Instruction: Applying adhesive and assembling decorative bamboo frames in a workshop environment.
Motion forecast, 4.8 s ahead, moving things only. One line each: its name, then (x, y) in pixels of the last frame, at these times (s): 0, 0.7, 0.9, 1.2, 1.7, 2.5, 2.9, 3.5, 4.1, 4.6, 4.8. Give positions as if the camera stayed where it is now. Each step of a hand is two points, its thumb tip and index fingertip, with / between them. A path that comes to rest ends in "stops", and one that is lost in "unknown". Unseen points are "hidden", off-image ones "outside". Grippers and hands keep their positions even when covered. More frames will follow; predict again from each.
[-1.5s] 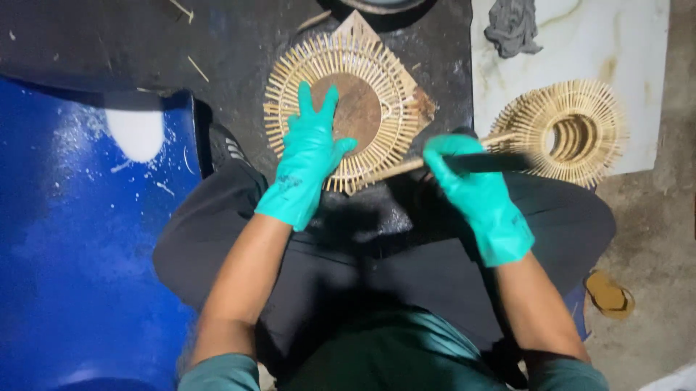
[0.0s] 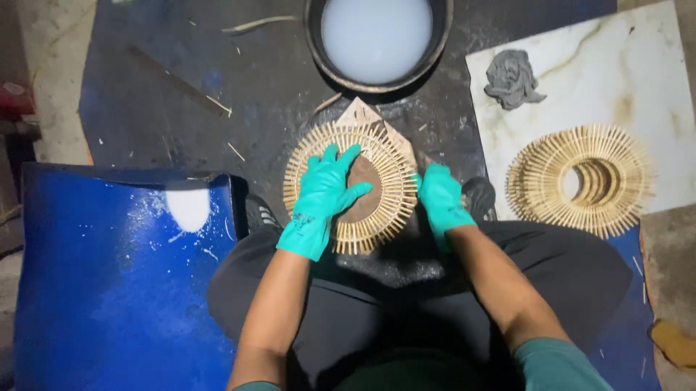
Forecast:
round bamboo spoke frame with brown center disc: (350, 187) (357, 193) (359, 195) (363, 199) (361, 198) (358, 193) (360, 189) (359, 186) (358, 189) (364, 190) (364, 189)
left hand: (367, 190)/(357, 146) (363, 184)/(334, 156) (349, 173)/(330, 157) (345, 155)/(333, 150) (347, 174)/(327, 148) (349, 195)/(323, 144) (351, 197)/(328, 143) (334, 186)/(299, 140) (352, 194)/(324, 143) stops
right hand: (419, 170)/(431, 165) (399, 159)/(416, 160) (387, 151)/(406, 150) (363, 150)/(382, 150) (369, 148)/(392, 152) (376, 140)/(401, 144) (365, 131)/(383, 132) (394, 139)/(414, 149) (366, 140)/(388, 141) (383, 149)/(408, 150) (389, 133)/(412, 136)

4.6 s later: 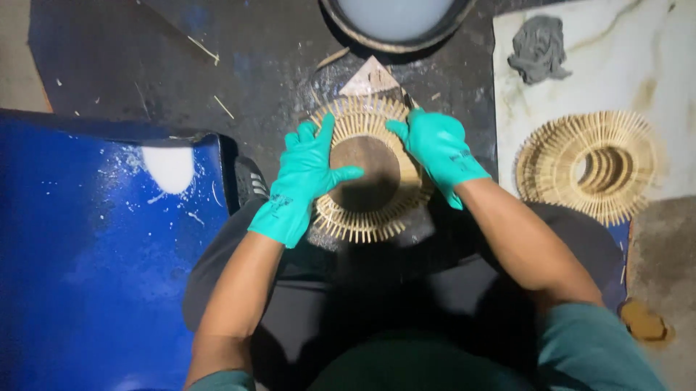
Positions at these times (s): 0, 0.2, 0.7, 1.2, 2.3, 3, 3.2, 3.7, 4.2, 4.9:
round bamboo spoke frame with brown center disc: (364, 172) (365, 171) (365, 163) (363, 167) (360, 159) (356, 158) (353, 162) (353, 152) (345, 153) (444, 148)
left hand: (357, 178)/(327, 115) (354, 178)/(322, 116) (358, 180)/(321, 118) (313, 155)/(287, 129) (342, 171)/(289, 128) (319, 169)/(274, 149) (332, 172)/(280, 141) (331, 166)/(267, 137) (313, 159)/(261, 151) (452, 182)/(446, 143)
right hand: (388, 127)/(414, 128) (399, 111)/(421, 114) (399, 124)/(421, 132) (460, 123)/(465, 144) (402, 185)/(426, 171) (421, 132)/(435, 144) (391, 127)/(412, 125) (407, 148)/(437, 153) (402, 130)/(433, 136) (455, 97)/(434, 112)

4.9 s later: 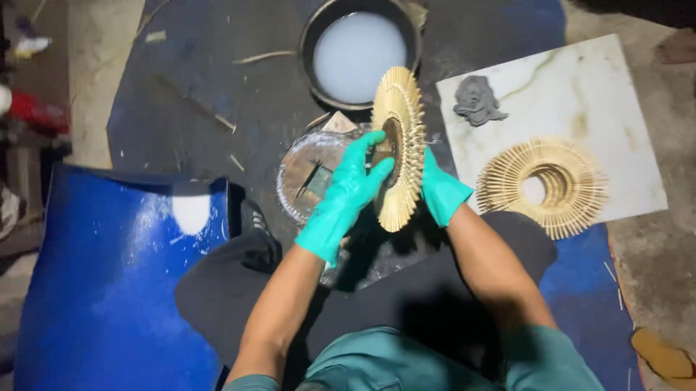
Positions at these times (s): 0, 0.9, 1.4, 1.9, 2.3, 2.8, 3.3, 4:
round bamboo spoke frame with brown center disc: (397, 149) (323, 171) (318, 167) stops
long dark metal blade: (392, 206) (392, 206) (387, 163) (386, 165) (416, 251) (379, 250) (376, 241) (378, 245)
left hand: (392, 165)/(384, 136) (342, 189)/(325, 148) (337, 196)/(328, 145) (328, 172)/(311, 158) (339, 178)/(316, 150) (343, 193)/(327, 141) (338, 195)/(332, 139) (344, 194)/(333, 140)
right hand: (406, 112)/(398, 128) (387, 173)/(399, 146) (392, 164)/(400, 159) (404, 156)/(408, 158) (434, 201)/(443, 182) (393, 212)/(392, 201) (389, 209)/(389, 198) (388, 209)/(387, 201)

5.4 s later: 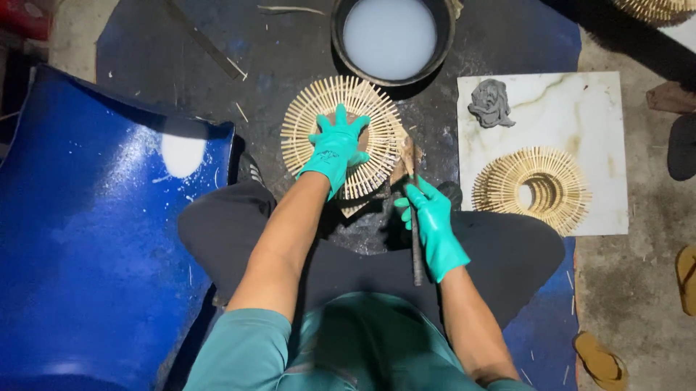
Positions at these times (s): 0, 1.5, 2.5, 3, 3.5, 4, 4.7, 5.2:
long dark metal blade: (415, 213) (419, 218) (421, 216) (425, 217) stops

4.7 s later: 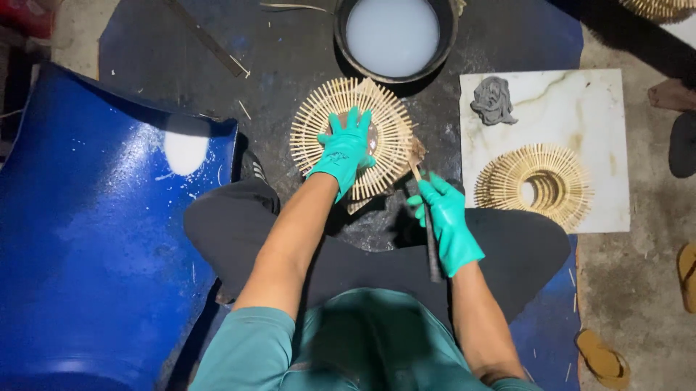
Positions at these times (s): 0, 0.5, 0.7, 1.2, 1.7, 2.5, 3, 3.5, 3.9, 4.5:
left hand: (372, 165)/(371, 114) (375, 161)/(375, 118) (374, 163)/(375, 118) (376, 163)/(374, 118) (374, 164)/(375, 121) (372, 164)/(372, 119) (369, 168)/(362, 111) (371, 165)/(366, 114) (369, 167)/(362, 113) (370, 161)/(356, 111)

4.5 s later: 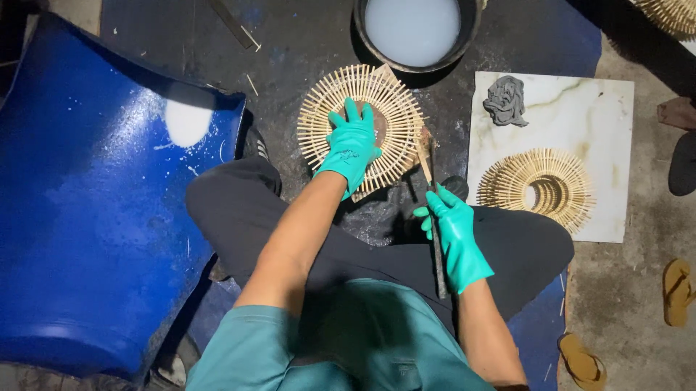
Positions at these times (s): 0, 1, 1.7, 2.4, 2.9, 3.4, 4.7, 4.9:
long dark metal blade: (435, 222) (429, 214) (429, 213) (433, 213) (431, 208) (432, 208) (438, 208) (438, 210)
left hand: (377, 157)/(366, 105) (373, 161)/(368, 109) (371, 159)/(373, 114) (362, 162)/(366, 108) (372, 157)/(367, 109) (367, 159)/(372, 113) (362, 152)/(365, 103) (372, 150)/(371, 105)
right hand: (428, 197)/(426, 188) (425, 188)/(425, 181) (423, 186)/(422, 177) (426, 184)/(425, 175) (426, 184)/(430, 173) (425, 183)/(424, 175) (430, 180)/(430, 171) (430, 181)/(430, 171)

